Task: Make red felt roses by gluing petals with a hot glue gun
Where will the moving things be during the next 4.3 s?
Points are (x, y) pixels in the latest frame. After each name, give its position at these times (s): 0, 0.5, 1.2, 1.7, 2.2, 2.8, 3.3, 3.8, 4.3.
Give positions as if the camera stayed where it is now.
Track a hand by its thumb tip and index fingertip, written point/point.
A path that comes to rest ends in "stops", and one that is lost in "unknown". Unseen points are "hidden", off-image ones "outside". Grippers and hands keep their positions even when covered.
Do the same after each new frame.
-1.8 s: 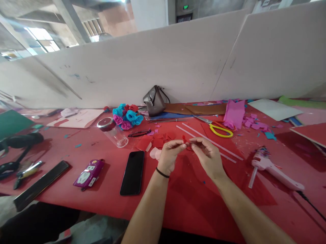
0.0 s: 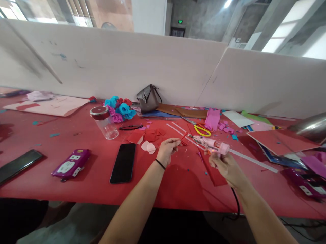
pink hot glue gun: (212, 146) (206, 146) (207, 146) (206, 145) (205, 144) (222, 141) (221, 142) (220, 143) (201, 144)
right hand: (211, 152)/(208, 159) (204, 152)/(205, 159) (205, 153)/(205, 159) (204, 152)/(205, 158) (203, 152)/(205, 158) (216, 145)/(217, 146) unknown

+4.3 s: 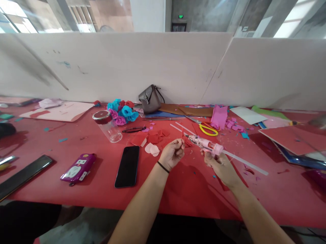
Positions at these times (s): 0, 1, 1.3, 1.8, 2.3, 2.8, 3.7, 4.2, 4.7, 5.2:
pink hot glue gun: (207, 146) (205, 144) (209, 144) (205, 145) (226, 153) (243, 160) stops
red felt rosebud on a thin stem: (182, 138) (182, 137) (182, 137) (182, 137) (182, 137) (151, 126) (160, 130) (166, 133) (162, 133) (165, 131)
red felt petal: hidden hidden hidden hidden hidden hidden (169, 145) (173, 141) (178, 139) (175, 139)
left hand: (184, 143)/(181, 144) (184, 144)/(181, 144) (183, 144)/(180, 145) (183, 144)/(179, 146) (183, 144)/(180, 145) (157, 131)/(158, 134) (162, 133)/(162, 136) (172, 139)/(169, 137) (171, 139)/(168, 140) (176, 136)/(173, 138)

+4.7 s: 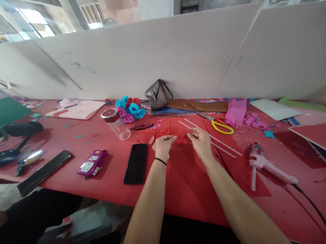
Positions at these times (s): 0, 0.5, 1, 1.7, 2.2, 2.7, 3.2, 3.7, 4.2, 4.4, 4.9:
red felt rosebud on a thin stem: (169, 131) (172, 129) (181, 127) (181, 128) (188, 131) (188, 132) (188, 134) (188, 132) (189, 131) (189, 131) (184, 127)
red felt petal: (186, 138) (183, 138) (191, 135) (192, 133) (192, 133) (192, 133) (194, 134) (193, 131) (191, 129) (191, 129) (185, 125)
left hand: (178, 137)/(175, 138) (184, 135)/(181, 137) (182, 132)/(180, 137) (187, 137)/(182, 139) (189, 136)/(186, 140) (187, 136)/(186, 140) (186, 138)/(186, 141) (188, 137)/(186, 140) (190, 136)/(187, 141) (190, 136)/(188, 141) (184, 134)/(184, 135)
right hand: (186, 133)/(188, 131) (183, 136)/(184, 134) (192, 129)/(194, 129) (194, 128)/(196, 128) (192, 130)/(194, 132) (192, 130)/(193, 132) (201, 126)/(196, 134) (195, 137)/(194, 139) (189, 136)/(191, 138) (188, 136)/(189, 138) (186, 136)/(186, 133)

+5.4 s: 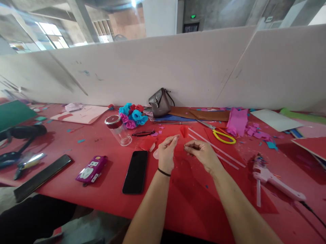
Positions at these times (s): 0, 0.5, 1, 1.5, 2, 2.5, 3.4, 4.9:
red felt rosebud on a thin stem: (182, 134) (181, 137) (181, 137) (179, 137) (178, 139) (178, 140) (181, 144) (185, 142)
red felt petal: (183, 132) (182, 135) (182, 135) (179, 136) (177, 137) (178, 139) hidden hidden
left hand: (179, 138)/(180, 138) (184, 141)/(183, 143) (184, 140)/(184, 144) (182, 141)/(181, 146) (182, 143)/(178, 148) (182, 146)/(178, 149) (185, 151)/(179, 149) (188, 145)/(186, 145)
right hand: (183, 149)/(185, 148) (183, 151)/(183, 151) (184, 152)/(183, 152) (185, 150)/(182, 150) (182, 154)/(181, 154) (182, 156)/(182, 156) (182, 157)/(180, 157) (183, 150)/(178, 150)

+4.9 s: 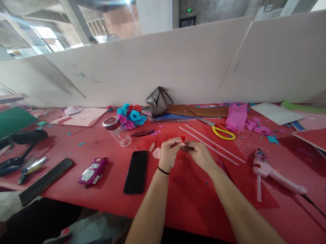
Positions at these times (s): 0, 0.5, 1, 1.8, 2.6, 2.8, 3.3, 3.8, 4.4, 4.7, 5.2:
pink hot glue gun: (269, 171) (269, 171) (269, 171) (269, 171) (269, 171) (269, 171) (269, 171) (265, 168) (266, 195) (231, 195) (232, 193)
red felt rosebud on a thin stem: (183, 140) (184, 141) (185, 142) (181, 136) (185, 136) (186, 135) (186, 134) (186, 140) (200, 177) (198, 178) (196, 177)
left hand: (186, 144)/(184, 144) (186, 145)/(185, 144) (186, 145)/(186, 144) (185, 142)/(183, 141) (186, 141)/(184, 139) (186, 142)/(186, 139) (185, 141)/(184, 137) (185, 144)/(185, 142) (193, 182)/(198, 182) (192, 183)/(197, 183) (192, 182)/(194, 182)
right hand: (181, 148)/(177, 149) (182, 147)/(177, 149) (182, 146)/(178, 148) (181, 147)/(178, 149) (188, 138)/(189, 138) (188, 138)/(188, 137) (186, 140)/(187, 140) (278, 180)/(272, 170) (262, 211)/(257, 206) (227, 206)/(226, 207) (229, 203)/(232, 210)

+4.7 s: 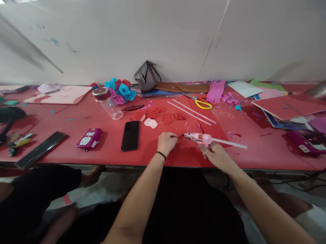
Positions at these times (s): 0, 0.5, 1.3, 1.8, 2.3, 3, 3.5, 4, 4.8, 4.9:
pink hot glue gun: (201, 139) (202, 138) (201, 130) (209, 134) (205, 140) (214, 141) (212, 139) (242, 130) (240, 122) (240, 122)
red felt rosebud on a thin stem: (180, 136) (179, 135) (170, 124) (176, 127) (177, 127) (177, 124) (175, 125) (165, 111) (178, 103) (178, 103)
left hand: (176, 140)/(180, 140) (176, 139)/(177, 138) (167, 131)/(166, 129) (174, 132)/(174, 131) (177, 134)/(176, 132) (175, 133)/(174, 131) (173, 133)/(173, 132) (163, 118)/(162, 118) (176, 110)/(175, 111) (177, 110)/(176, 110)
right hand: (197, 144)/(198, 149) (199, 143)/(201, 150) (199, 136)/(198, 144) (205, 142)/(202, 147) (201, 145)/(202, 150) (204, 145)/(200, 145) (206, 145)/(204, 144) (238, 128)/(238, 128) (178, 107)/(178, 107) (178, 107)/(178, 106)

